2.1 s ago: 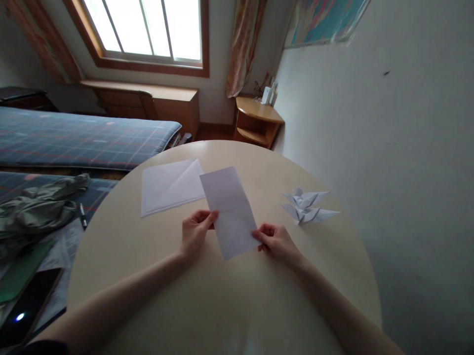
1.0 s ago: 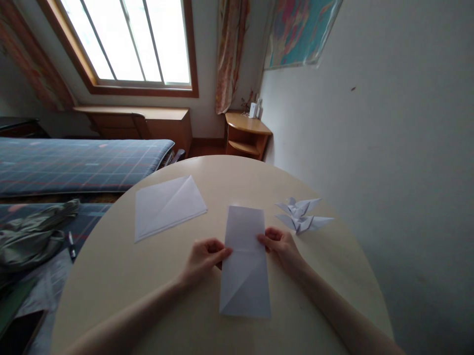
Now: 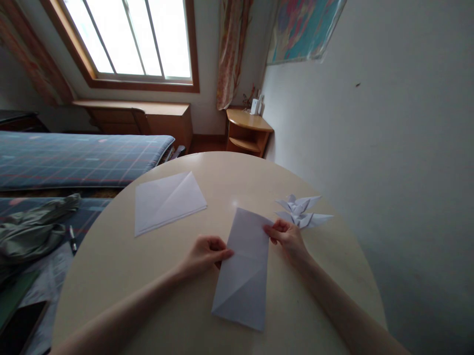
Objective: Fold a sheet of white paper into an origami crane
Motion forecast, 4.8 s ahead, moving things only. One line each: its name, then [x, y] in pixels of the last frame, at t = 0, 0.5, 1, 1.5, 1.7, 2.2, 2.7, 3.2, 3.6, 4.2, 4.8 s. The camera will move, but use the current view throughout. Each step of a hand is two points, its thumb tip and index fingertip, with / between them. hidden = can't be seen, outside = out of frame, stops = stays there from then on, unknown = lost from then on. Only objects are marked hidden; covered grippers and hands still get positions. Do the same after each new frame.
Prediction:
creased white paper sheet: [244, 263] [242, 270] [230, 297] [233, 291] [235, 284] [235, 283] [236, 284] [236, 283] [238, 286] [240, 246] [237, 242]
left hand: [235, 252]/[226, 256] [234, 255]/[222, 258] [228, 273]/[216, 268] [231, 266]/[226, 267] [233, 257]/[225, 266] [233, 258]/[224, 266] [232, 261]/[224, 266] [232, 262]/[223, 266] [233, 262]/[226, 269] [227, 238]/[228, 245] [224, 234]/[225, 239]
right hand: [264, 226]/[274, 232] [268, 222]/[273, 232] [259, 240]/[262, 251] [255, 238]/[256, 242] [256, 235]/[256, 240] [257, 236]/[256, 240] [257, 238]/[256, 238] [258, 238]/[256, 239] [265, 229]/[260, 238] [244, 246]/[243, 243] [249, 242]/[253, 250]

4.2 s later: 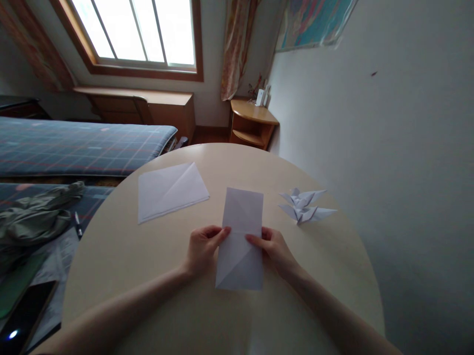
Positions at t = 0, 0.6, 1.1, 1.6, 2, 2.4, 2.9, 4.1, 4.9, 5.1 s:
creased white paper sheet: [241, 237] [239, 233] [238, 230] [236, 230] [236, 226] [233, 223] [231, 221] [228, 215] [242, 247] [242, 246]
left hand: [229, 228]/[230, 235] [227, 224]/[227, 230] [225, 224]/[226, 229] [223, 222]/[225, 225] [223, 220]/[224, 224] [221, 217]/[222, 222] [219, 215]/[219, 218] [216, 212]/[216, 215] [232, 233]/[230, 242] [233, 233]/[230, 241]
right hand: [246, 236]/[245, 233] [251, 233]/[255, 241] [248, 236]/[247, 240] [248, 235]/[250, 245] [248, 239]/[248, 246] [247, 239]/[249, 247] [245, 240]/[249, 250] [247, 246]/[243, 254] [262, 223]/[259, 220] [266, 221]/[267, 224]

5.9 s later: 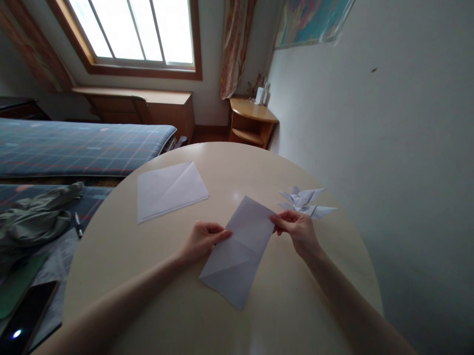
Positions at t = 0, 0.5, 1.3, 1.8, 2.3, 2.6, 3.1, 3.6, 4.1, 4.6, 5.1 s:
creased white paper sheet: [240, 249] [241, 239] [230, 217] [233, 219] [228, 218] [228, 221] [226, 225] [236, 228] [238, 229] [232, 229] [232, 240]
left hand: [232, 233]/[228, 241] [229, 227]/[227, 235] [228, 222]/[222, 233] [230, 224]/[225, 236] [226, 222]/[218, 235] [237, 252]/[235, 229] [229, 279]/[236, 243] [218, 264]/[231, 249] [209, 256]/[220, 245] [216, 267]/[214, 267] [227, 276]/[241, 254]
right hand: [270, 216]/[274, 222] [252, 227]/[255, 237] [231, 261]/[235, 223] [231, 259]/[234, 224] [254, 242]/[239, 229] [267, 226]/[261, 210] [261, 245]/[234, 231] [252, 256]/[239, 241] [251, 306]/[230, 251] [253, 240]/[251, 246] [253, 226]/[256, 230]

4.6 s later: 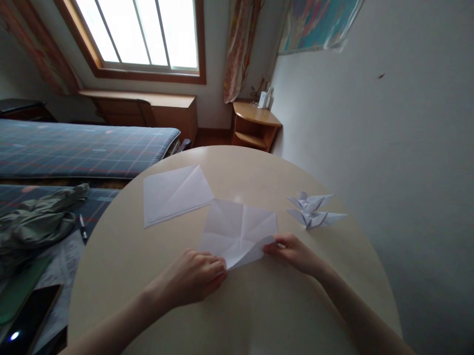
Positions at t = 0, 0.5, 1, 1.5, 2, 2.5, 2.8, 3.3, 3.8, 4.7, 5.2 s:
creased white paper sheet: [239, 235] [239, 246] [240, 241] [236, 230] [235, 232] [235, 237] stops
left hand: [224, 274]/[222, 275] [235, 284]/[249, 261] [241, 286]/[255, 259] [238, 269]/[237, 236] [235, 264]/[238, 243] [237, 215]/[238, 214] [236, 214]/[239, 211] [238, 213]/[241, 205] [239, 215]/[242, 208] stops
right hand: [262, 247]/[259, 253] [261, 232]/[263, 237] [267, 224]/[264, 220] [254, 247]/[244, 231] [250, 249]/[244, 227] stops

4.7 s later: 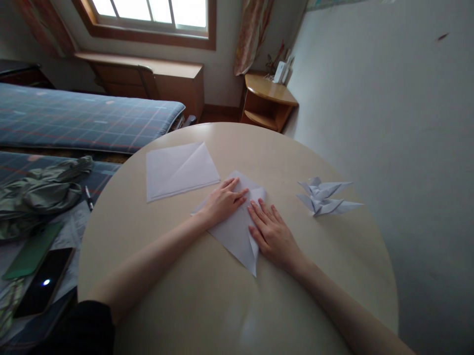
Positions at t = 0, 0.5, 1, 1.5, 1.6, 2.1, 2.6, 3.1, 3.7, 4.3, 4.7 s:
right hand: [251, 227]/[246, 207] [251, 229]/[247, 209] [257, 252]/[251, 225] [255, 261]/[264, 281] [257, 262]/[262, 280] [258, 278]/[257, 290] [261, 243]/[249, 233] [259, 248]/[246, 231] [257, 250]/[246, 229] [258, 259]/[249, 231] [258, 265]/[250, 234]

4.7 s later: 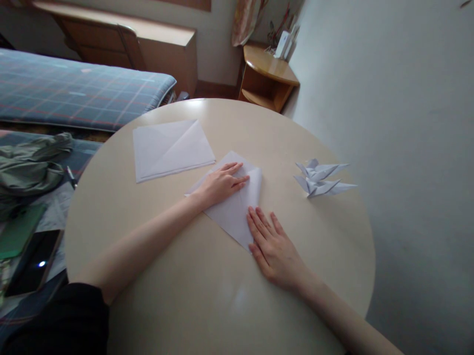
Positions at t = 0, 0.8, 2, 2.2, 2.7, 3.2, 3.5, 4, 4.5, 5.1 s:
right hand: [252, 243]/[245, 215] [254, 249]/[243, 222] [255, 224]/[244, 211] [255, 224]/[244, 211] [254, 224]/[244, 210] [254, 223]/[243, 211] [254, 223]/[243, 210] [258, 207]/[267, 213] [257, 205]/[268, 210] [255, 217]/[265, 221]

